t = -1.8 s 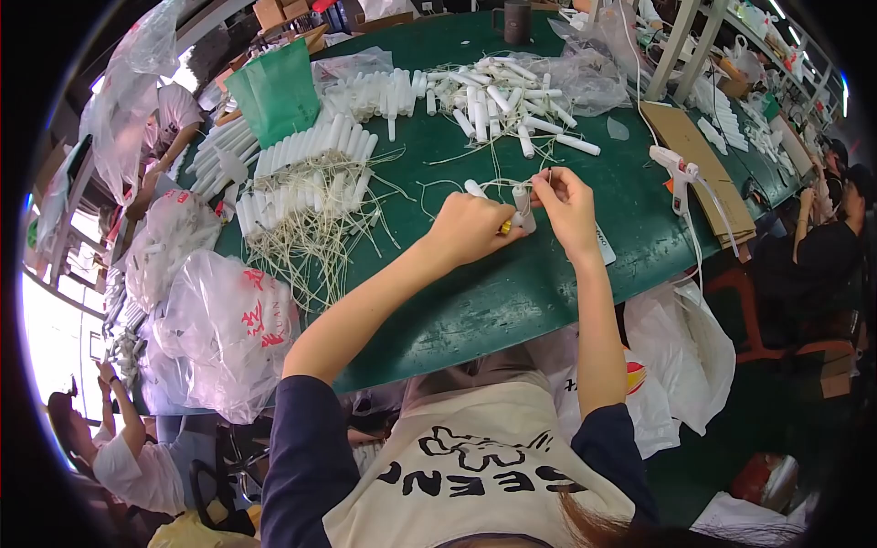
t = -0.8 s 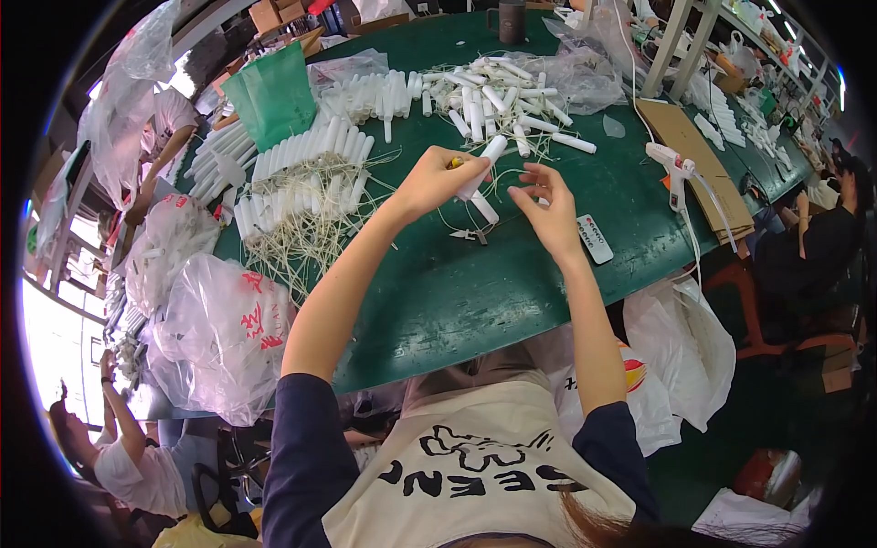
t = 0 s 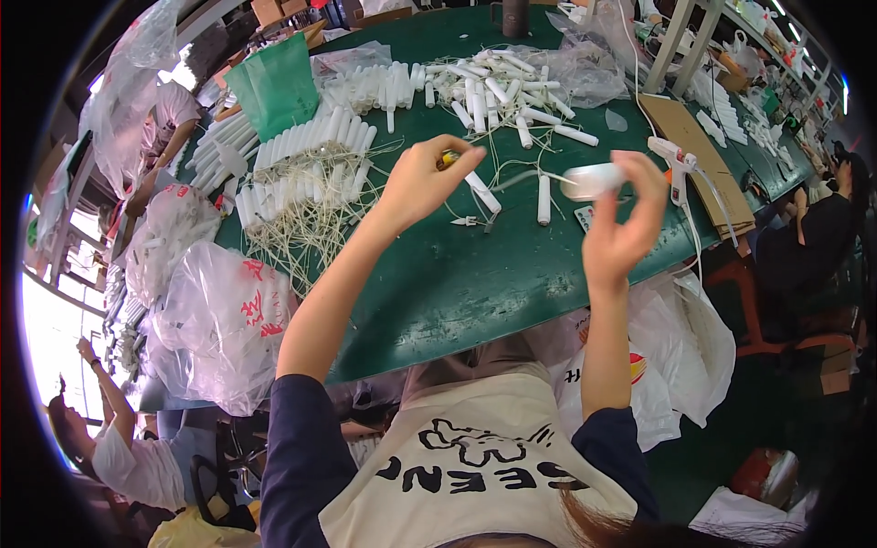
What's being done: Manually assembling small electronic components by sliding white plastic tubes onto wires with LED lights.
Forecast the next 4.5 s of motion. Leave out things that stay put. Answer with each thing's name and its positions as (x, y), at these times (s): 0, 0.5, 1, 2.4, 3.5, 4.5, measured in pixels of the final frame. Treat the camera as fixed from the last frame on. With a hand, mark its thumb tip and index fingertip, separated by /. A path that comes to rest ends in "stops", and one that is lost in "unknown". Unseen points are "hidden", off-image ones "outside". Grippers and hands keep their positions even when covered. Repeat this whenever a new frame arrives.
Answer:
white LED candle tube with wire: (593, 179) (650, 263) (532, 291) (515, 295) (530, 289) (542, 270)
white LED candle tube with wire: (482, 192) (482, 192) (482, 192) (482, 192) (482, 192) (454, 156)
left hand: (485, 163)/(472, 160) (476, 181)/(483, 176) (515, 244)/(526, 205) (507, 240)/(534, 221) (529, 256)/(548, 217) (462, 193)/(460, 175)
right hand: (605, 175)/(621, 157) (642, 303)/(609, 276) (539, 318)/(528, 303) (522, 314)/(517, 292) (526, 304)/(522, 287) (544, 294)/(535, 282)

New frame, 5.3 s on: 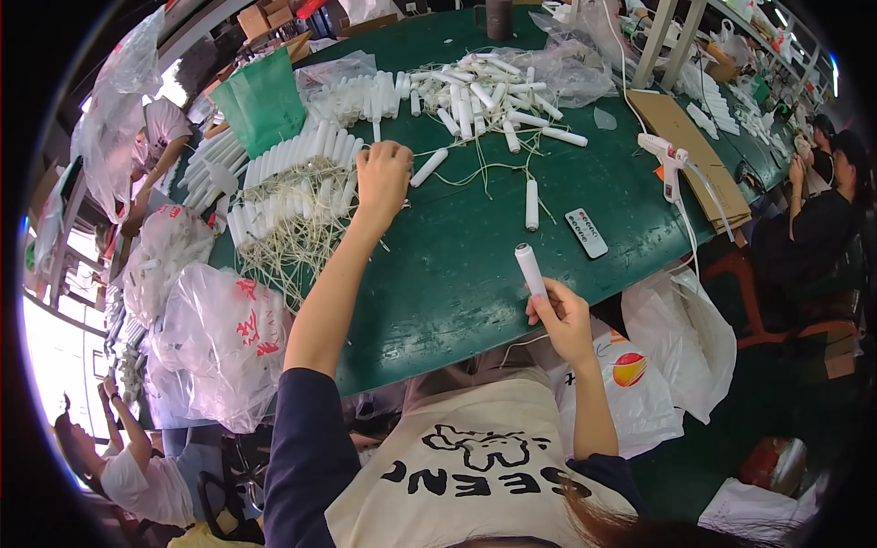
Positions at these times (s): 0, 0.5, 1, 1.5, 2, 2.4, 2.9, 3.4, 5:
white LED candle tube with wire: (532, 274) (530, 278) (545, 286) (549, 296) (525, 315) (524, 341) (518, 323) hidden (533, 319)
thin brass rod with white tip: hidden hidden (484, 187) (539, 275) (515, 305) (517, 337) (511, 317) hidden (528, 310)
small remote control: (586, 233) (586, 233) (586, 233) (586, 233) (586, 233) (590, 226) (603, 260) (596, 296) (580, 356)
left hand: (406, 165)/(408, 163) (431, 201)/(426, 199) (477, 193)/(475, 195) (537, 276)/(538, 272) (520, 308)/(533, 319) (523, 337)/(535, 348) (517, 317)/(527, 331) unknown
right hand: (535, 297)/(528, 284) (534, 302)/(526, 290) (546, 310)/(540, 291) (548, 314)/(542, 296) (571, 281)/(565, 268) (580, 228)/(605, 217) (593, 254)/(595, 247) (595, 276)/(589, 296) (569, 347)/(577, 363)

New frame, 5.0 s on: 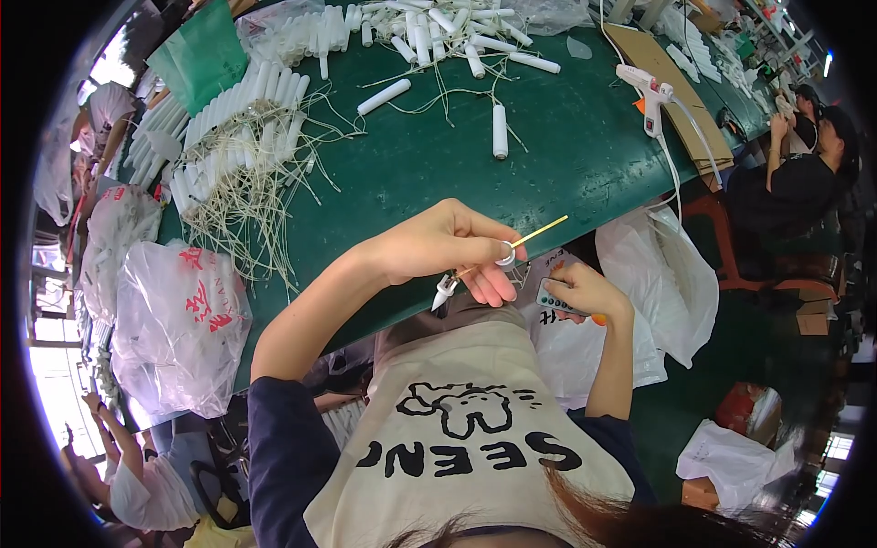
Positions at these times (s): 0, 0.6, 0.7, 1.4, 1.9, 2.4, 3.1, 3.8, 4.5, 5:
white LED candle tube with wire: (508, 258) (500, 270) (497, 264) (508, 234) (525, 238) (512, 243) (452, 227) (210, 100) (250, 72) hidden
yellow batteries: hidden hidden hidden hidden hidden (494, 227) (417, 216) hidden hidden hidden
thin brass rod with white tip: (507, 249) (499, 265) (496, 262) (475, 214) (452, 208) (430, 201) stops
small remote control: (559, 296) (567, 154) (560, 153) (568, 163) stops
left hand: (508, 249)/(519, 262) (499, 263)/(508, 275) (496, 259)/(506, 271) (477, 212)/(494, 213) (492, 184)/(493, 196) (497, 192)/(507, 231) (446, 225)/(452, 219) (226, 95)/(209, 127) (264, 60)/(246, 74) (378, 112)/(361, 107)
right hand: (546, 286)/(555, 303) (551, 159)/(574, 142) (548, 160)/(570, 143) (506, 263)/(507, 234) (537, 245)/(539, 226) (539, 246)/(530, 227) (471, 279)/(522, 216) (517, 229)/(524, 204) (535, 227)/(539, 207) (513, 233)/(518, 220)

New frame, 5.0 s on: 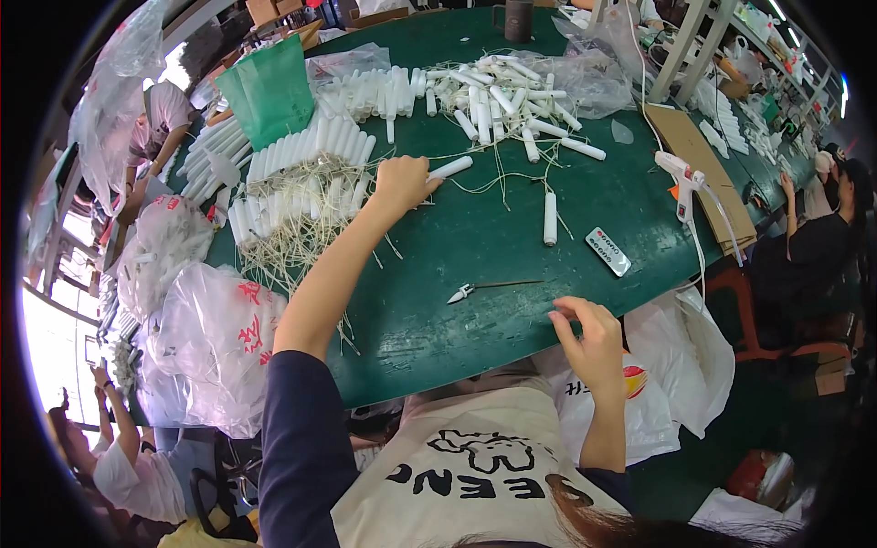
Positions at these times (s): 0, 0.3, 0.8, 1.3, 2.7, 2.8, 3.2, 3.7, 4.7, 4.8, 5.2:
white LED candle tube with wire: (449, 169) (445, 154) (495, 129) (634, 338) (523, 338) (525, 339) (550, 334) (587, 347) (548, 358) (546, 361) (533, 379)
yellow batteries: hidden (425, 163) (365, 172) (447, 321) (496, 325) (498, 326) hidden hidden hidden hidden hidden
thin brass rod with white tip: (495, 285) (495, 285) (495, 285) (495, 285) (495, 285) (495, 285) (495, 285) (529, 275) (534, 354) (532, 359) (524, 375)
left hand: (439, 184)/(423, 176) (434, 165)/(418, 161) (441, 166)/(438, 148) (491, 321)/(498, 287) (484, 285)/(512, 247) (489, 293)/(520, 253) (514, 271)/(520, 231) (516, 281)/(511, 278) (534, 350)/(547, 354) (532, 355)/(544, 358) (526, 374)/(535, 376)
right hand: (556, 316)/(562, 305) (560, 318)/(564, 310) (545, 323)/(548, 301) (647, 358)/(612, 325) (509, 351)/(516, 327) (509, 353)/(515, 327) (538, 347)/(540, 326) (582, 361)/(576, 339) (597, 256)/(613, 241) (598, 250)/(617, 237) (596, 263)/(611, 253)

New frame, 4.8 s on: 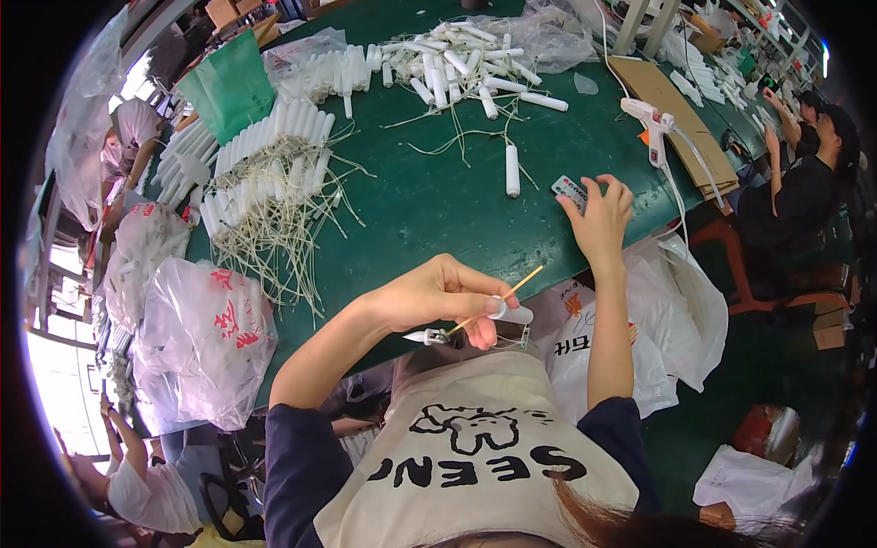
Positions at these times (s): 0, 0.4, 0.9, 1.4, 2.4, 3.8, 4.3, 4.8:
white LED candle tube with wire: (511, 311) (501, 332) (501, 396) (501, 402) (509, 389) (502, 371) (501, 376) (500, 378)
thin brass rod with white tip: (489, 307) (485, 325) (500, 402) (505, 411) hidden (503, 388) stops
small remote control: (571, 195) (569, 208) (579, 315) (570, 319) (529, 361) (547, 334) (561, 343) (591, 199)
left hand: (495, 305)/(511, 309) (492, 327)/(505, 330) (489, 406)/(508, 403) (493, 412)/(507, 408) (500, 396)/(518, 386) (495, 391)/(506, 387) stops
right hand: (565, 198)/(583, 184) (565, 212)/(580, 200) (570, 315)/(570, 299) (557, 322)/(558, 314) (520, 386)/(507, 368) (544, 323)/(533, 322) (557, 329)/(558, 349) (594, 185)/(601, 189)

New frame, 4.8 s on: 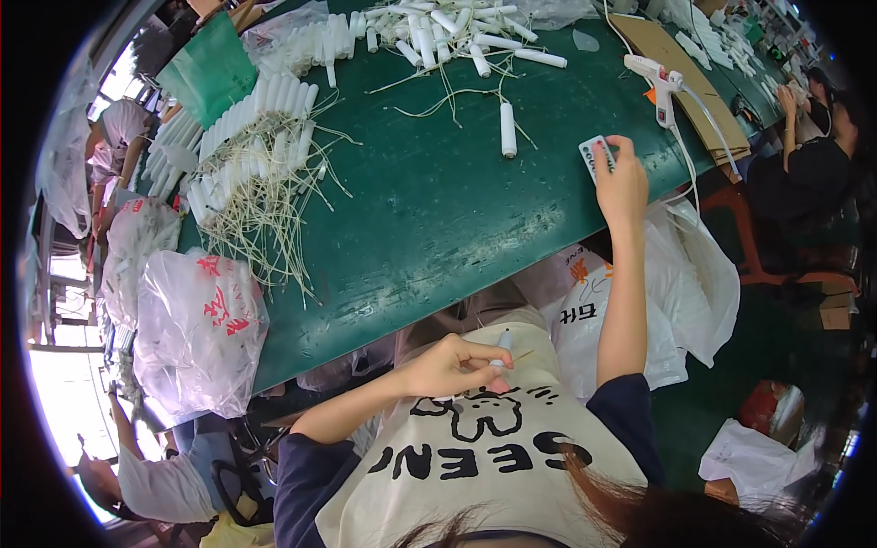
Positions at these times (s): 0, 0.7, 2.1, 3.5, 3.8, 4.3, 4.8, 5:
white LED candle tube with wire: (502, 352) (514, 326) (515, 277) (198, 190) (196, 180) hidden hidden hidden
thin brass rod with white tip: (507, 363) (488, 329) (474, 216) stops
left hand: (496, 372)/(508, 366) (492, 330)/(512, 331) (511, 230)/(516, 275) (206, 186)/(194, 198) (203, 187)/(190, 188) (199, 173)/(191, 172) (448, 122)/(419, 129) (519, 145)/(488, 148)
right hand: (600, 145)/(607, 149) (515, 359)/(492, 321) (541, 288)/(527, 270) (507, 290)/(498, 272) (519, 280)/(514, 267) (521, 280)/(516, 268) (509, 276)/(509, 264) (524, 278)/(524, 266)

